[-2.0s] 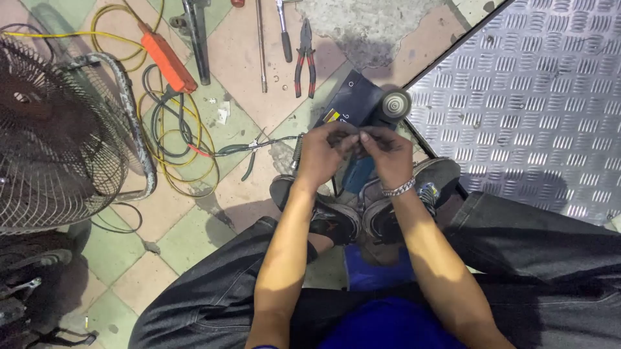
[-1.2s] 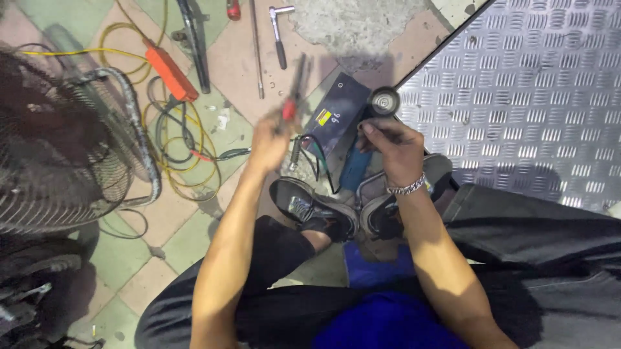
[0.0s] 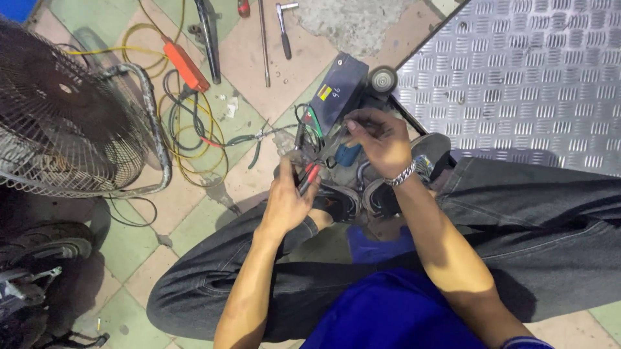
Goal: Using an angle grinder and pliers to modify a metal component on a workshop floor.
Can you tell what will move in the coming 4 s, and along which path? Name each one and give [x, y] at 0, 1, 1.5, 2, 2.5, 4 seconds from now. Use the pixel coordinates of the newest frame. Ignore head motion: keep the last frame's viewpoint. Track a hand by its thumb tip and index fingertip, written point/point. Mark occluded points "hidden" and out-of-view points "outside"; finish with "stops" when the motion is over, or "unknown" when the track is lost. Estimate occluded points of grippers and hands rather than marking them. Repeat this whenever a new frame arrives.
red and black pliers: [319, 160] [342, 145] [385, 201] [371, 183] [296, 156] [302, 143]
blue angle grinder: [353, 143] [391, 114] [399, 121] [412, 128] [397, 154] [370, 131]
small metal ring: [346, 120] hidden hidden hidden [321, 133] hidden
left hand: [324, 181]/[303, 173] [354, 154]/[347, 157] [388, 214]/[371, 179] [384, 209]/[359, 182] [290, 179]/[289, 172] [303, 163]/[302, 162]
right hand: [347, 121]/[345, 119] [365, 126]/[388, 118] [397, 125]/[392, 127] [394, 135]/[399, 126] [381, 183]/[407, 155] [365, 158]/[378, 126]

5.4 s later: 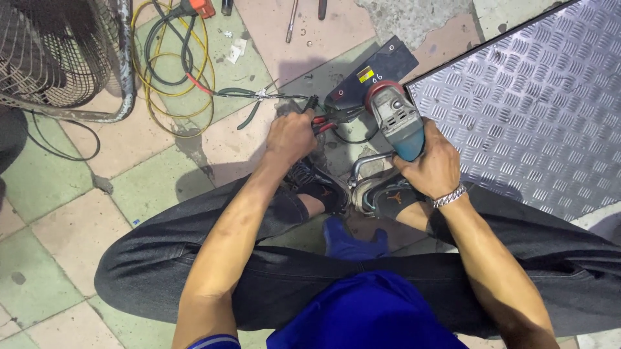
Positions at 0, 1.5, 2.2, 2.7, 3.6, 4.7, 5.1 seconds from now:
red and black pliers: [335, 118] [330, 111] [359, 145] [366, 145] [366, 145] [364, 134] [390, 151]
blue angle grinder: [404, 133] [422, 143] [468, 154] [499, 167] [483, 159] [474, 164] [472, 165]
left hand: [303, 134]/[310, 119] [311, 137]/[315, 124] [340, 164]/[337, 161] [391, 134]/[394, 130] [453, 136]/[443, 128] [359, 159]/[352, 151] [377, 172]/[369, 172]
right hand: [398, 159]/[422, 124] [404, 167]/[430, 144] [443, 154]/[467, 144] [482, 155]/[495, 157] [469, 161]/[470, 155] [463, 170]/[461, 162] [461, 171]/[459, 161]

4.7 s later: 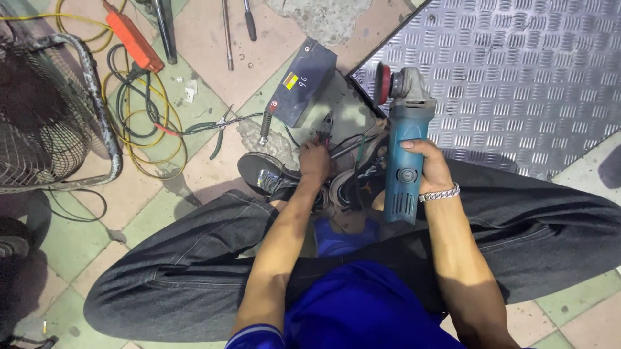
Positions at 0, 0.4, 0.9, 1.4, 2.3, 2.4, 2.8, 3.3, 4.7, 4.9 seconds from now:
red and black pliers: [325, 134] [330, 147] [334, 148] [336, 148] [334, 149] [333, 151] [334, 147] [350, 151] [279, 131] [279, 132]
blue angle grinder: [408, 138] [403, 139] [398, 145] [395, 146] [393, 145] [390, 147] [388, 145] [382, 156] [327, 126] [326, 125]
small metal ring: [379, 123] [377, 125] [372, 130] [369, 131] [368, 131] hidden hidden hidden [290, 103] [291, 103]
left hand: [327, 158]/[318, 153] [321, 169]/[317, 171] [322, 170]/[317, 174] [326, 168]/[320, 173] [324, 180]/[308, 144] [325, 176]/[311, 148] [320, 160]/[315, 152] [334, 176]/[336, 158] [274, 159]/[270, 154] [276, 160]/[271, 154]
right hand: [398, 147]/[398, 139] [391, 149]/[393, 139] [386, 157]/[388, 146] [385, 159]/[386, 146] [384, 159]/[384, 148] [381, 161]/[382, 149] [380, 151]/[373, 143] [374, 157]/[358, 142] [322, 150]/[336, 119] [320, 151]/[332, 120]

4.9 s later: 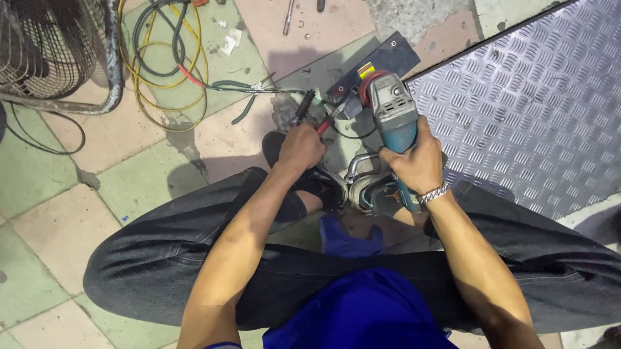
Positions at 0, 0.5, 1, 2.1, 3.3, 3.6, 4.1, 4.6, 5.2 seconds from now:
red and black pliers: [330, 118] [331, 117] [333, 115] [332, 115] [330, 102] [330, 101] [335, 102] [327, 110] [355, 151]
blue angle grinder: [398, 129] [399, 136] [397, 139] [402, 126] [404, 128] [405, 127] [414, 138] [426, 149] [437, 166]
left hand: [319, 147]/[312, 138] [320, 146]/[312, 141] [320, 146]/[314, 141] [313, 138]/[309, 126] [304, 102]/[302, 101] [304, 101]/[302, 101] [302, 109]/[305, 98] [305, 139]/[301, 136] [368, 181]/[359, 179]
right hand: [383, 154]/[405, 126] [382, 159]/[406, 129] [381, 165]/[406, 135] [390, 156]/[413, 123] [400, 154]/[419, 114] [400, 154]/[419, 113] [405, 168]/[424, 132] [401, 160]/[421, 136] [444, 168]/[417, 148]

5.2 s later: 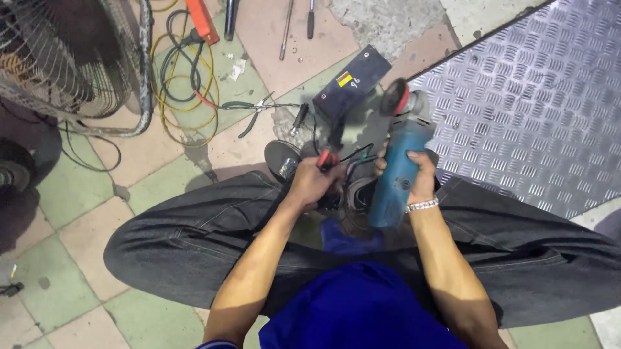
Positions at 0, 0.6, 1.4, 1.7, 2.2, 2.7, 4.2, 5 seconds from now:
red and black pliers: [332, 148] [333, 190] [312, 195] [328, 202] [318, 209] [317, 211] [300, 170] [294, 170]
blue angle grinder: [404, 155] [393, 164] [384, 171] [379, 182] [373, 186] [368, 188] [364, 185] [361, 188]
small metal ring: hidden hidden [347, 150] [341, 154] [337, 165] [333, 167] [325, 172] [323, 167]
left hand: [345, 174]/[339, 174] [339, 217]/[336, 222] [325, 228]/[328, 219] [333, 231]/[335, 228] [329, 245]/[330, 238] [324, 250]/[326, 242] [331, 171]/[327, 170] [325, 167]/[321, 169]
right hand: [408, 155]/[386, 141] [399, 162]/[368, 152] [394, 188]/[362, 153] [389, 192]/[355, 158] [380, 197]/[352, 172] [372, 203]/[346, 177] [368, 199]/[346, 170] [362, 202]/[348, 183]

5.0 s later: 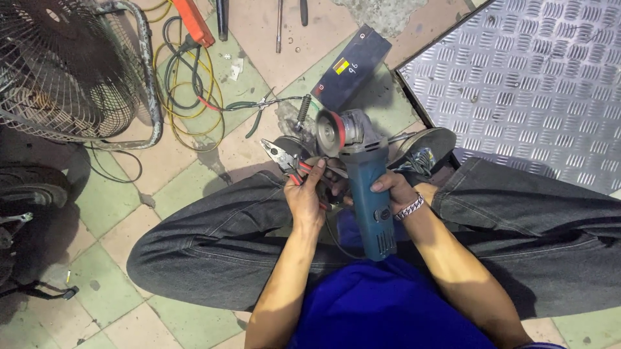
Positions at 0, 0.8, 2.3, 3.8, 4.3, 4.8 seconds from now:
red and black pliers: [294, 167] [292, 186] [306, 141] [315, 121] stops
blue angle grinder: [367, 178] [368, 177] [392, 148] [372, 119] [370, 132] [373, 113]
small metal ring: [324, 161] [322, 164] [327, 114] [335, 95] stops
left hand: [325, 161]/[322, 163] [268, 214]/[273, 187] [311, 157]/[307, 152] [306, 145]/[308, 129] [305, 144]/[306, 126] [300, 141]/[302, 125]
right hand: [368, 193]/[352, 174] [372, 198]/[350, 174] [371, 163]/[382, 140] [363, 145]/[382, 113] [366, 159]/[380, 124] [366, 145]/[383, 113]

